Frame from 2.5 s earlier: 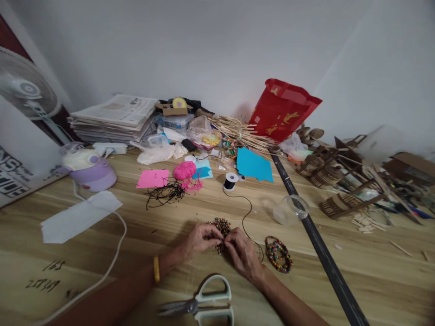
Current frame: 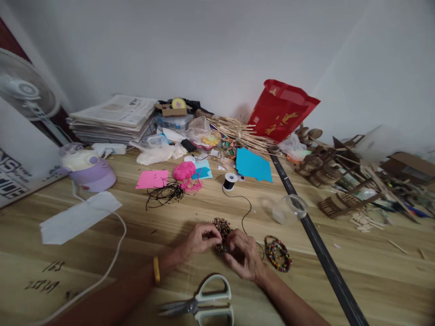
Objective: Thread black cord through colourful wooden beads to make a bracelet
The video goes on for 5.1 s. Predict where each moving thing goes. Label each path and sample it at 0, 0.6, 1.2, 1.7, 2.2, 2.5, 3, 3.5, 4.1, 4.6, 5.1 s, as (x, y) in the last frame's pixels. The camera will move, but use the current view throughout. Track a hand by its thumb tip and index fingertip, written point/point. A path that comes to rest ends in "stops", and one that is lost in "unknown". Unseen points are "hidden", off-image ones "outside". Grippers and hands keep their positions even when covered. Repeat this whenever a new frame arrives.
black cord: (248, 236) (248, 235) (242, 221) (243, 219) (242, 218) (247, 232) (247, 233) (244, 218) (244, 221) (243, 224) (248, 236)
left hand: (221, 241)/(219, 243) (221, 240)/(220, 242) (210, 227)/(212, 229) (209, 228)/(213, 221) (221, 244)/(225, 219) (222, 245)/(227, 220) (221, 233)/(229, 217) (212, 218)/(219, 215) (221, 228)/(218, 235) (223, 232)/(218, 242) (221, 253)/(220, 257)
right hand: (225, 255)/(229, 254) (225, 241)/(223, 245) (232, 231)/(232, 234) (236, 226)/(236, 231) (232, 225)/(229, 226) (226, 225)/(222, 220) (225, 220)/(221, 218) (230, 218)/(227, 221) (226, 231)/(225, 236) (225, 238)/(226, 239) (256, 250)/(256, 253)

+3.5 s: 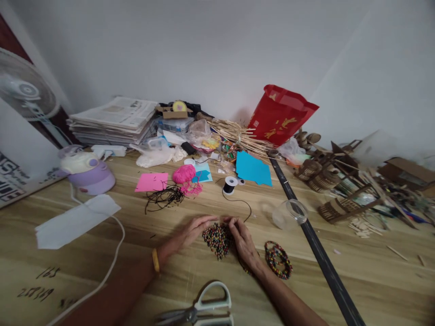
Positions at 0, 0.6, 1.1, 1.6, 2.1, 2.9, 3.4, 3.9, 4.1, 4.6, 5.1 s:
black cord: (244, 223) (244, 226) (243, 229) (249, 243) (242, 231) (249, 241) stops
small wooden bead: hidden hidden hidden hidden hidden hidden hidden hidden (207, 234) (219, 246) (221, 250)
left hand: (212, 223)/(219, 219) (221, 233)/(218, 240) (223, 238)/(218, 248) (222, 259)/(221, 264) (222, 257)/(220, 258) (207, 233)/(207, 234) (197, 235)/(201, 237) (201, 235)/(203, 238) (206, 236)/(207, 237) (221, 253)/(217, 247) (223, 257)/(218, 251)
right hand: (230, 223)/(227, 226) (226, 236)/(225, 242) (226, 244)/(226, 245) (258, 258)/(258, 261) (231, 241)/(232, 241) (229, 255)/(224, 257) (227, 256)/(221, 257) (227, 255)/(221, 256) (228, 253)/(224, 254) (229, 253)/(224, 252) (228, 254)/(224, 256)

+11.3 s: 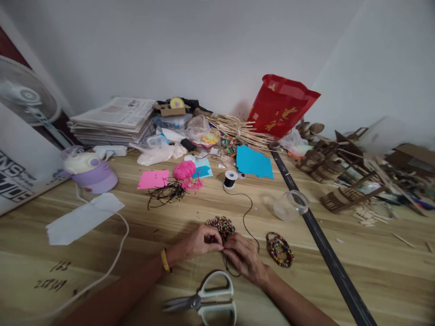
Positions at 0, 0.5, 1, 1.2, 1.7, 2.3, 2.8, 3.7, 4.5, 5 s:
left hand: (223, 249)/(220, 249) (222, 247)/(220, 249) (212, 226)/(210, 229) (205, 229)/(207, 230) (205, 230)/(206, 233) (207, 230)/(207, 234) (220, 239)/(216, 236) (222, 243)/(217, 239) (222, 240)/(219, 238) (219, 240)/(218, 238)
right hand: (226, 252)/(222, 252) (226, 250)/(223, 252) (229, 245)/(224, 247) (228, 244)/(225, 247) (229, 243)/(227, 246) (229, 243)/(228, 247) (231, 241)/(228, 246) (226, 241)/(222, 244) stops

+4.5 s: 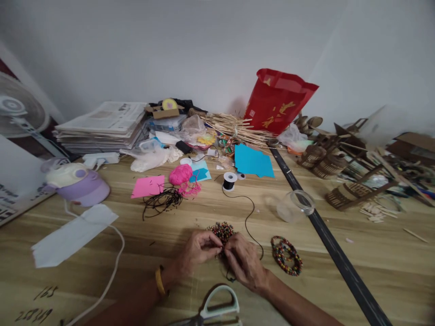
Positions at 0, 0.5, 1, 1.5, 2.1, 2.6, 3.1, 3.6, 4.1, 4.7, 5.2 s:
small wooden bead: (222, 248) (220, 248) (220, 250) (220, 250) (220, 253) (220, 253) (220, 252) (220, 252) (220, 253) stops
left hand: (223, 252)/(220, 249) (220, 252)/(219, 250) (221, 253)/(219, 251) (221, 254)/(220, 252) (221, 256)/(220, 253) (220, 256)/(218, 251) (219, 255)/(218, 251) (219, 255)/(218, 252) (223, 257)/(217, 253) (222, 257)/(219, 257) (221, 261)/(216, 258)
right hand: (229, 252)/(224, 255) (226, 254)/(223, 257) (226, 255)/(222, 257) (226, 255)/(222, 258) (225, 256)/(221, 258) (223, 258)/(222, 259) (223, 259)/(222, 261) (224, 256)/(222, 260) (223, 258)/(221, 258) (224, 261)/(221, 261) (223, 262)/(223, 264)

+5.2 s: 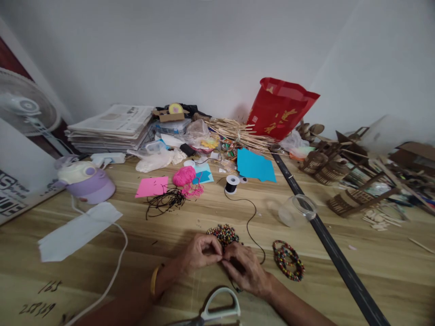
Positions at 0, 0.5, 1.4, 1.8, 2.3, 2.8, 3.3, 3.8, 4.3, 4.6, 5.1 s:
small wooden bead: hidden hidden hidden hidden hidden hidden hidden (216, 242) (220, 251) stops
left hand: (223, 262)/(218, 258) (207, 227)/(208, 228) (207, 234)/(209, 236) (207, 229)/(212, 228) (208, 230)/(212, 233) (202, 233)/(207, 235) (206, 234)/(207, 237) (216, 246)/(215, 244) (222, 257)/(218, 252) stops
right hand: (225, 263)/(225, 265) (228, 253)/(223, 257) (225, 258)/(218, 260) (224, 258)/(219, 260) (224, 257)/(220, 259) (225, 258)/(220, 258) (228, 252)/(223, 255) (229, 250)/(225, 252) (230, 255)/(224, 256) stops

